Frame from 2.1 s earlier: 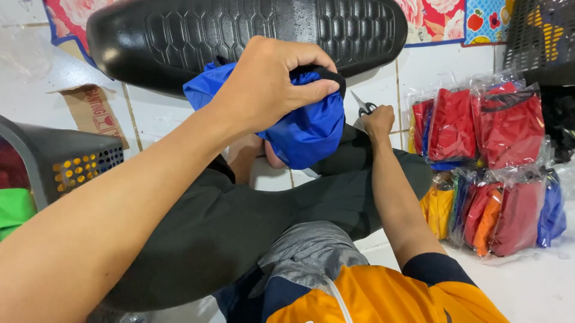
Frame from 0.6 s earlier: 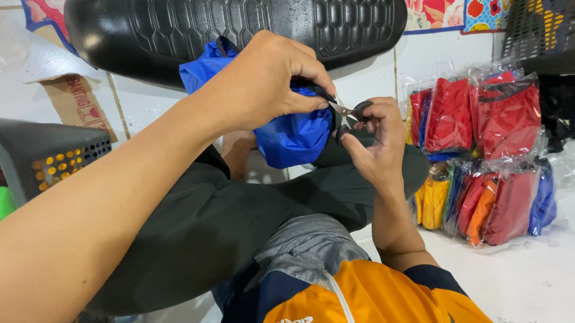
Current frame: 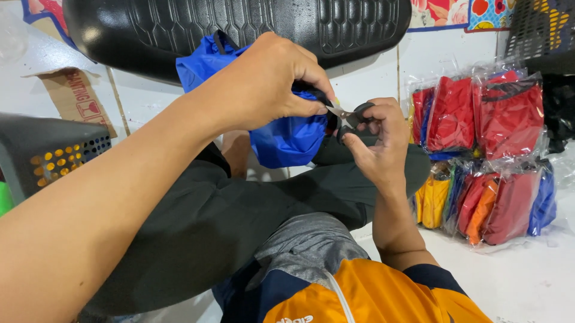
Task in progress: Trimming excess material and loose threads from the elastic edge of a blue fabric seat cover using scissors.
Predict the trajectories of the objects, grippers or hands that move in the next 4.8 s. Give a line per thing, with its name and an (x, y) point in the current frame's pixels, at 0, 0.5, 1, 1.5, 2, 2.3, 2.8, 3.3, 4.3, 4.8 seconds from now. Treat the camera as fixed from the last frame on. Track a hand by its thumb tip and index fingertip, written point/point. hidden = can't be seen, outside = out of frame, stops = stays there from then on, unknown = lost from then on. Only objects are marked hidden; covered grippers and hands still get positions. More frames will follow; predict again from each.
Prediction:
blue fabric seat cover: (279, 126) (279, 128) (281, 128) (293, 123) (292, 117) (294, 123) (287, 122) (302, 135) (341, 118) (298, 116)
black-handled scissors: (345, 117) (346, 119) (358, 117) (389, 86) (363, 109) (371, 119) stops
left hand: (316, 107)/(329, 94) (314, 113)/(327, 98) (315, 114)/(327, 98) (318, 108)/(318, 86) (318, 110)/(321, 92) (320, 110)/(319, 94) (311, 106)/(309, 101) (317, 124)/(323, 92) (330, 80)/(311, 77) (317, 91)/(310, 95)
right hand: (347, 136)/(365, 117) (347, 136)/(362, 119) (352, 132)/(367, 118) (378, 94)/(385, 100) (360, 123)/(365, 122) (372, 92)/(369, 88) (316, 123)/(340, 96) (345, 111)/(352, 103) (408, 96)/(412, 81) (337, 104)/(362, 85)

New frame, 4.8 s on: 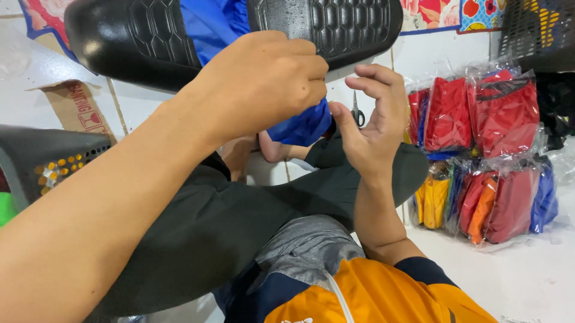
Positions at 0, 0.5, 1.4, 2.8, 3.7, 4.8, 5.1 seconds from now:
blue fabric seat cover: (287, 117) (296, 122) (297, 117) (280, 129) (307, 126) (300, 136) (316, 126)
left hand: (305, 91)/(298, 95) (314, 69)/(313, 72) (310, 86)/(293, 55) (289, 104)/(299, 91) (293, 97)/(287, 77) (307, 96)/(307, 87) (323, 77)/(309, 80)
right hand: (326, 103)/(348, 83) (343, 92)/(345, 105) (363, 101)/(375, 67) (321, 105)/(329, 81) (373, 99)/(401, 95) (321, 109)/(321, 92) (379, 83)/(376, 80)

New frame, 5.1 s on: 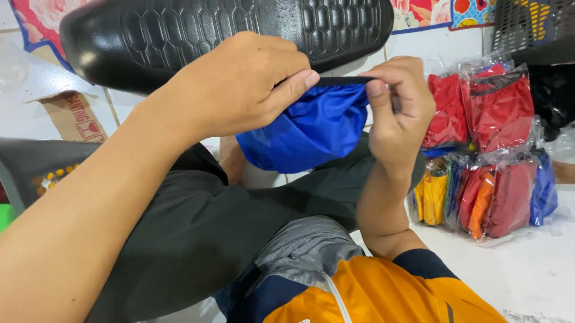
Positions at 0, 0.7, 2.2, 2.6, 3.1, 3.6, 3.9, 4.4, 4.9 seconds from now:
blue fabric seat cover: (305, 126) (299, 94) (282, 112) (273, 105) (272, 112) (267, 109) (263, 127) (268, 120) (268, 107)
black-handled scissors: hidden (339, 117) (339, 117) (339, 117) (339, 117) (344, 103) (343, 106) (337, 105) (331, 111)
left hand: (309, 77)/(296, 81) (280, 68)/(275, 67) (277, 92)/(283, 69) (284, 89)/(286, 71) (284, 86)/(278, 71) (279, 93)/(270, 82) (278, 100)/(277, 86) (300, 94)/(293, 75) (291, 84)/(296, 69)
right hand: (365, 81)/(364, 79) (399, 67)/(418, 42) (364, 81)/(363, 77) (344, 95)/(345, 87) (363, 81)/(366, 70) (340, 114)/(348, 107) (346, 117)/(355, 111) (344, 112)/(345, 113) (332, 130)/(339, 117)

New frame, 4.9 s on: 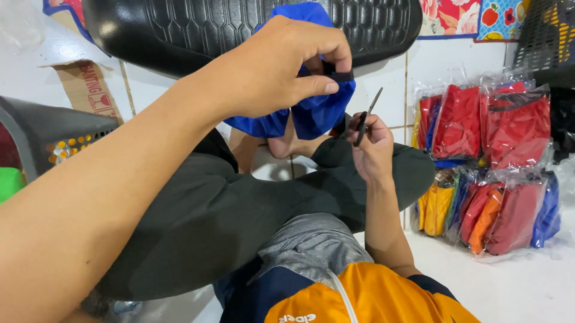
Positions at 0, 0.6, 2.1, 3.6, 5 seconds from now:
blue fabric seat cover: (301, 108) (295, 117) (282, 125) (283, 128) (278, 125)
black-handled scissors: (366, 119) (349, 128) (348, 118) stops
left hand: (327, 87)/(336, 72) (322, 94)/(326, 81) (328, 81)/(336, 75) (329, 85)/(339, 80) (320, 84)/(330, 74)
right hand: (352, 135)/(360, 122) (341, 148)/(358, 129) (349, 138)/(370, 122) (349, 136)/(372, 120) (348, 136)/(368, 126)

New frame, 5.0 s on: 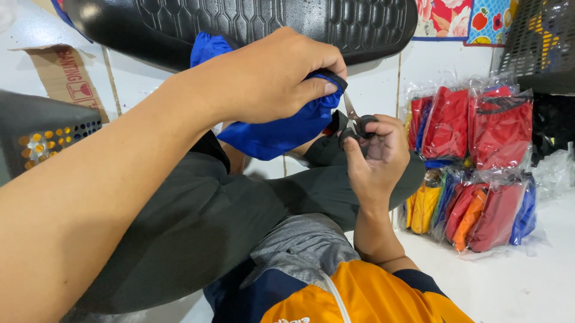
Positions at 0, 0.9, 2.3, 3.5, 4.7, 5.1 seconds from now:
right hand: (347, 137)/(367, 127) (354, 135)/(379, 123) (343, 134)/(366, 121) (344, 134)/(367, 119) (340, 133)/(362, 120) (340, 135)/(360, 122)

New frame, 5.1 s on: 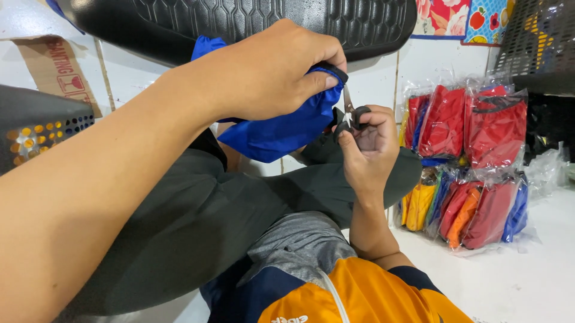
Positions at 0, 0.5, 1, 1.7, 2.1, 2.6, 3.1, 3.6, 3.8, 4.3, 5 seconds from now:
blue fabric seat cover: (280, 123) (279, 121) (280, 123) (246, 98) (271, 123) (272, 126) (274, 123) stops
black-handled scissors: (349, 111) (366, 113) (359, 114) (354, 117) (357, 116) (350, 117) (337, 120) (343, 115) stops
left hand: (326, 76)/(334, 66) (327, 86)/(338, 77) (326, 88)/(338, 78) (301, 89)/(315, 82) (316, 88)/(327, 72) (318, 93)/(326, 83) (321, 91)/(331, 82) (323, 91)/(331, 75) (320, 90)/(329, 75) (315, 88)/(326, 74) (313, 83)/(326, 72)
right hand: (340, 133)/(361, 119) (351, 131)/(376, 114) (349, 133)/(373, 117) (354, 139)/(378, 122) (353, 137)/(379, 120) (344, 134)/(368, 119) (326, 139)/(342, 122) (333, 133)/(352, 121) (334, 132)/(353, 120) (335, 131)/(354, 120) (336, 137)/(354, 119)

